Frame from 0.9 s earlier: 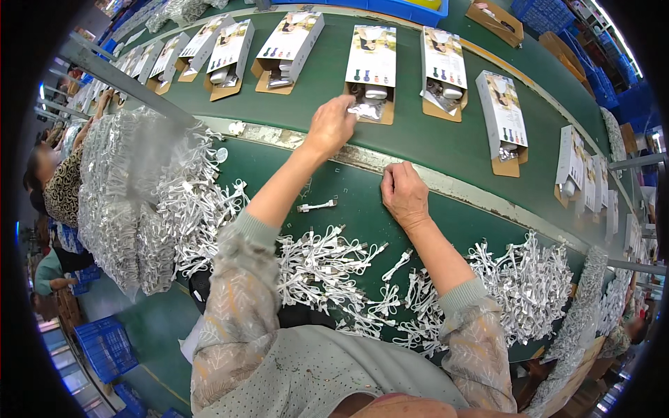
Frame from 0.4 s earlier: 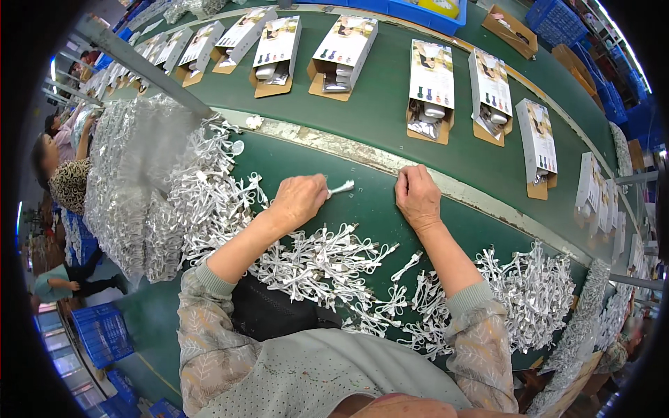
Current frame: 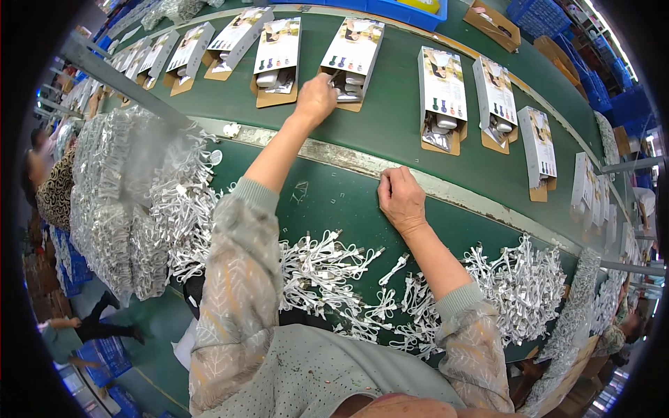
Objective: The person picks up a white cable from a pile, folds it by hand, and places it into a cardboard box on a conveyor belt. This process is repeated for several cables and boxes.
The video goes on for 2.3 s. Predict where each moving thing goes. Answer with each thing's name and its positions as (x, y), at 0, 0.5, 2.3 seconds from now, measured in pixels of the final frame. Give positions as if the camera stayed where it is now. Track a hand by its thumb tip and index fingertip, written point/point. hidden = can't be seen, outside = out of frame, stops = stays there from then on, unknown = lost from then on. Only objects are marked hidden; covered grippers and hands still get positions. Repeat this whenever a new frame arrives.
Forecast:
small bunch of white cables: hidden (351, 221) (335, 199)
left hand: (335, 96)/(330, 89) (337, 228)/(340, 218) (327, 184)/(339, 177)

